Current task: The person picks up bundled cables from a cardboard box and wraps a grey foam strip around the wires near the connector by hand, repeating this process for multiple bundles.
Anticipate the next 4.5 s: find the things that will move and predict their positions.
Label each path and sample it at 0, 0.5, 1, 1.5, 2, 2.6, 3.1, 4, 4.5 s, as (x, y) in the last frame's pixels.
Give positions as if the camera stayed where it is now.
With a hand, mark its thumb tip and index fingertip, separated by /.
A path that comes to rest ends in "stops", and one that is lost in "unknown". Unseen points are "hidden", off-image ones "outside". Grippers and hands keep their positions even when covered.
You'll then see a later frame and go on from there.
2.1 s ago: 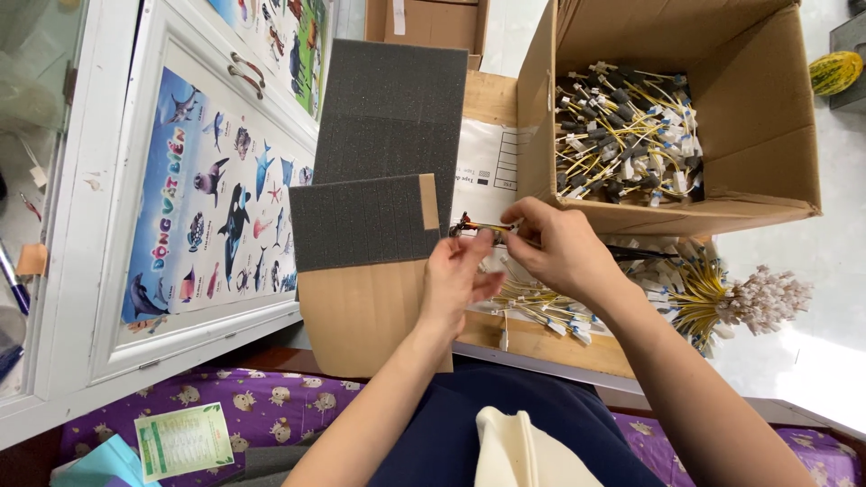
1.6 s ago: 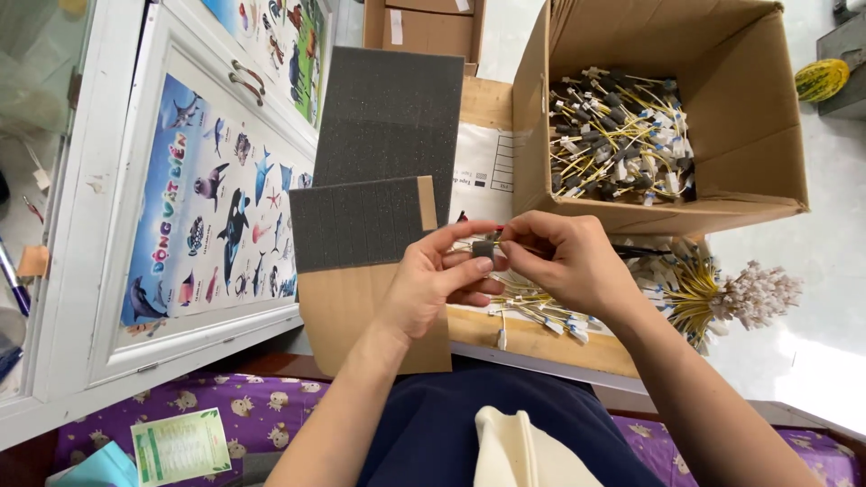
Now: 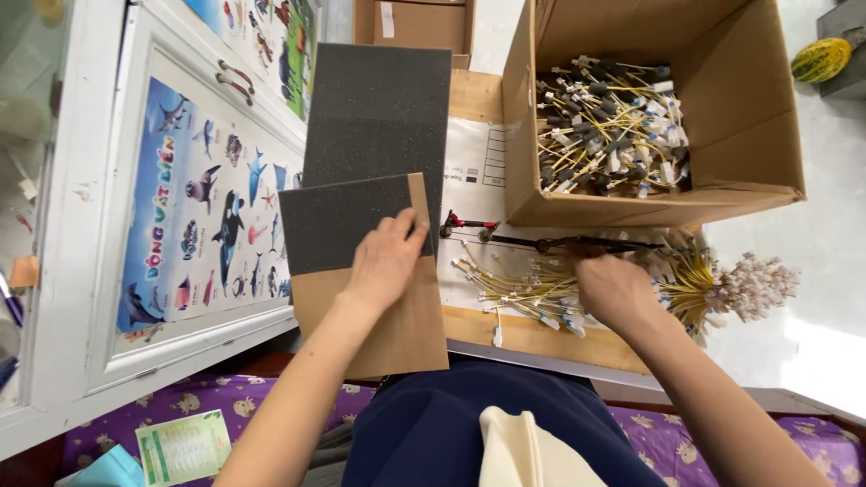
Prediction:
yellow cable with white connectors: (582, 271) (549, 258) (472, 227) (485, 228) (485, 225) (486, 225) (489, 228) (482, 253) hidden
grey foam strip: (424, 241) (421, 254) (417, 239) (464, 237) (468, 238) (470, 234) (473, 230) (466, 255) hidden
left hand: (413, 255)/(420, 228) (423, 264)/(418, 261) (400, 242)/(401, 229) (453, 253)/(451, 244) (455, 254)/(453, 247) (461, 244)/(458, 240) (456, 241)/(460, 251) (411, 228)/(436, 191) (461, 238)/(431, 170)
right hand: (592, 282)/(592, 285) (545, 265)/(539, 248) (474, 232)/(464, 217) (483, 235)/(477, 199) (484, 232)/(476, 201) (485, 232)/(477, 200) (490, 229)/(493, 218) (497, 269)/(490, 252) (577, 189)/(578, 172)

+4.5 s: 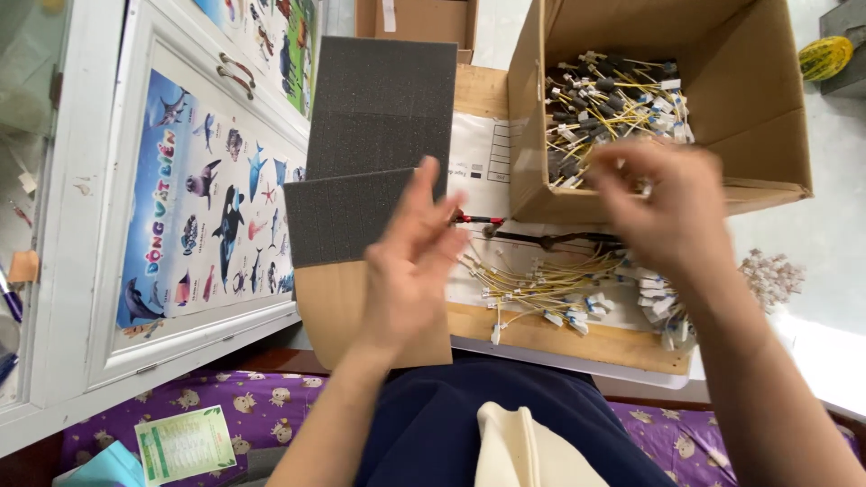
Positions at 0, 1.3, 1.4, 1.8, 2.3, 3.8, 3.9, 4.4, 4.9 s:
yellow cable with white connectors: hidden (573, 259) (563, 264) (513, 223) (491, 229) (491, 228) (491, 229) (498, 225) (487, 237)
grey foam strip: hidden (403, 201) (397, 202) (383, 188) (414, 231) (477, 236) (478, 237) (483, 207) (469, 236)
left hand: (467, 239)/(437, 170) (407, 204)/(392, 179) (408, 204)/(387, 182) (400, 194)/(371, 188) (403, 237)/(391, 224) (470, 226)/(470, 234) (470, 226)/(468, 235) (407, 200)/(478, 216) (463, 244)/(464, 217)
right hand: (584, 190)/(586, 173) (559, 268)/(564, 262) (562, 264)/(566, 257) (494, 214)/(491, 213) (475, 229)/(479, 216) (495, 227)/(492, 222) (495, 232)/(493, 224) (503, 223)/(503, 222) (493, 240)/(494, 238)

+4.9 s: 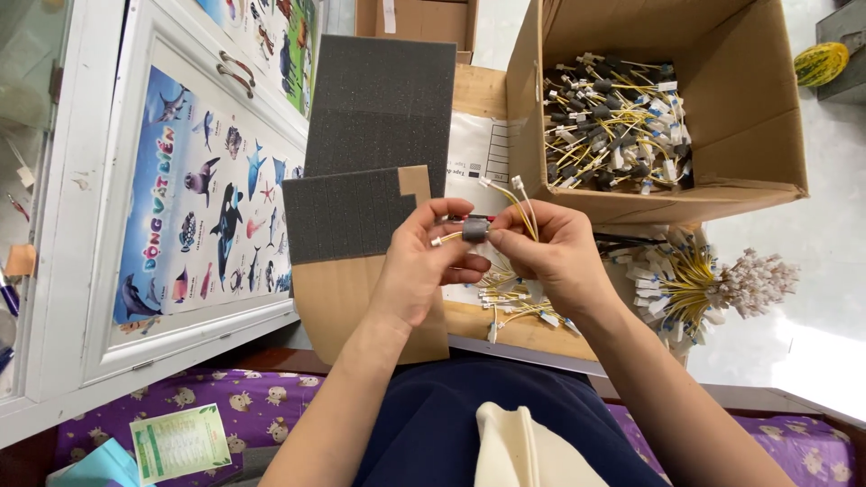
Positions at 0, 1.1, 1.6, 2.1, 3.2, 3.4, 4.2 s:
yellow cable with white connectors: (492, 231) (610, 152) hidden hidden hidden hidden hidden
grey foam strip: (475, 230) (597, 127) hidden hidden hidden hidden hidden
yellow cable with white connectors: (521, 211) (548, 255) (534, 236) (519, 217) (492, 223) stops
grey foam strip: hidden hidden hidden hidden (405, 218) (397, 198) (476, 234)
yellow cable with white connectors: (532, 214) (609, 210) (698, 162) (554, 223) (527, 221) stops
left hand: (469, 237)/(470, 211) (530, 289)/(541, 289) (513, 274)/(529, 278) (496, 275)/(511, 263) (409, 226)/(402, 204) (415, 224)/(390, 200) (464, 244)/(462, 238)
right hand: (499, 234)/(500, 232) (608, 149)/(604, 155) (664, 152)/(647, 143) (511, 220)/(504, 207) (490, 227)/(491, 215) stops

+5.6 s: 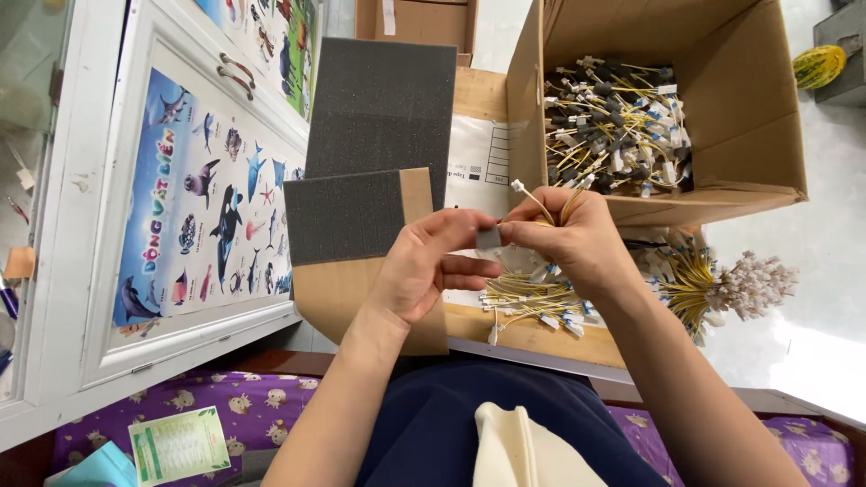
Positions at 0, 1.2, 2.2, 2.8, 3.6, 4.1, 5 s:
yellow cable with white connectors: (566, 210) (716, 140) (484, 215) (490, 221) (495, 214) (492, 237) (565, 176)
grey foam strip: hidden hidden (418, 242) (474, 235) (478, 211) (475, 237) hidden
yellow cable with white connectors: hidden hidden hidden hidden hidden (552, 216) (650, 148)
left hand: (443, 208)/(489, 218) (412, 204)/(413, 172) (414, 257)/(408, 251) (461, 245)/(460, 239) (441, 227)/(474, 247) (476, 243)/(477, 205) (421, 202)/(420, 177)
right hand: (507, 229)/(510, 229) (662, 143)/(666, 129) (471, 220)/(472, 211) (491, 227)/(488, 216) (495, 216)/(500, 213) (497, 238)/(498, 242) (586, 163)/(565, 169)

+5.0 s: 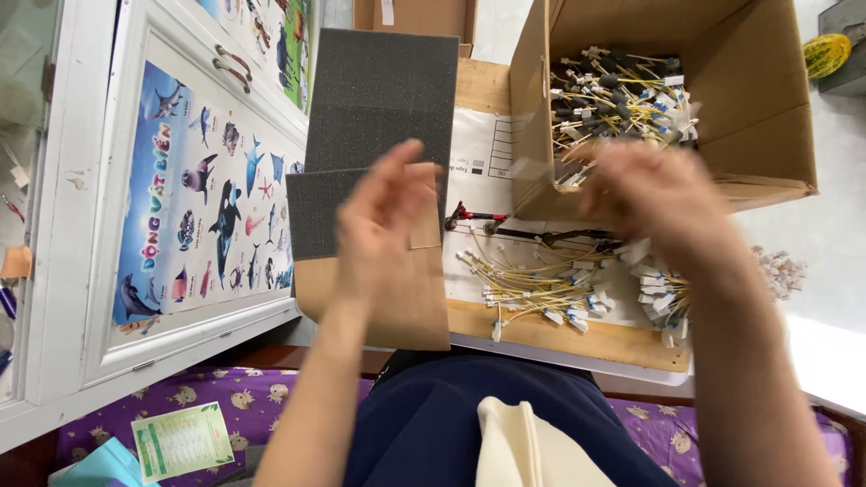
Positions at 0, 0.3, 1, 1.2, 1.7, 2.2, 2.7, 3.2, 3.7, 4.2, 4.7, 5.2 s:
yellow cable with white connectors: (662, 148) (699, 124) (479, 204) (472, 218) (491, 220) (492, 222) (496, 231) (488, 244) (494, 249) hidden hidden hidden
grey foam strip: hidden hidden (390, 190) (383, 179) (477, 232) (484, 232) (479, 231) (471, 240) (489, 249) hidden hidden hidden
yellow cable with white connectors: hidden hidden hidden hidden hidden hidden hidden hidden hidden hidden (531, 257) (529, 222)
left hand: (427, 202)/(427, 176) (395, 189)/(396, 154) (398, 198)/(379, 176) (392, 193)/(375, 181) (464, 247)/(468, 244) (474, 229)/(479, 235) (411, 202)/(487, 219) (431, 215)/(462, 194) (485, 260)/(481, 207) (409, 242)/(405, 191) (413, 245)/(388, 212) (404, 218)/(378, 205)
right hand: (597, 164)/(575, 169) (672, 104)/(687, 64) (476, 211)/(474, 204) (475, 223)/(476, 214) (495, 228)/(491, 218) (496, 230)/(495, 217) (502, 234)/(503, 223) (501, 253)/(494, 240) (506, 247)/(504, 258) (525, 277)/(514, 263) (528, 267)/(524, 259) (523, 227)/(511, 214)

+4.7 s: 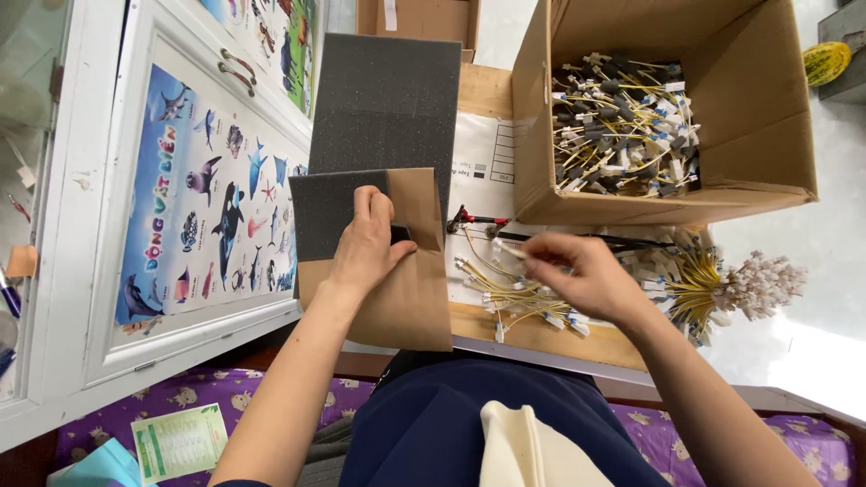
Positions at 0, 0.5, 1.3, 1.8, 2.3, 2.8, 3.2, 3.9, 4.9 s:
yellow cable with white connectors: (530, 257) (528, 221) (473, 220) (473, 216) (482, 209) (503, 213) (505, 218) (507, 218) (511, 211)
grey foam strip: hidden (391, 215) (389, 205) (390, 205) (411, 171) (410, 191) (469, 246) (480, 231) (480, 216)
left hand: (413, 246)/(387, 212) (403, 219)/(378, 205) (390, 205)/(370, 192) (396, 214)/(392, 195) (446, 203)/(418, 166) (432, 210)/(415, 188) (459, 253)/(449, 228) (474, 244)/(467, 236) (435, 207)/(479, 225)
right hand: (527, 267)/(524, 259) (522, 227)/(510, 214) (465, 220)/(468, 214) (469, 224)/(476, 219) (473, 212)/(470, 201) (491, 218)/(499, 213) (494, 222)/(500, 216) (496, 221)/(503, 214) (499, 218)/(503, 220)

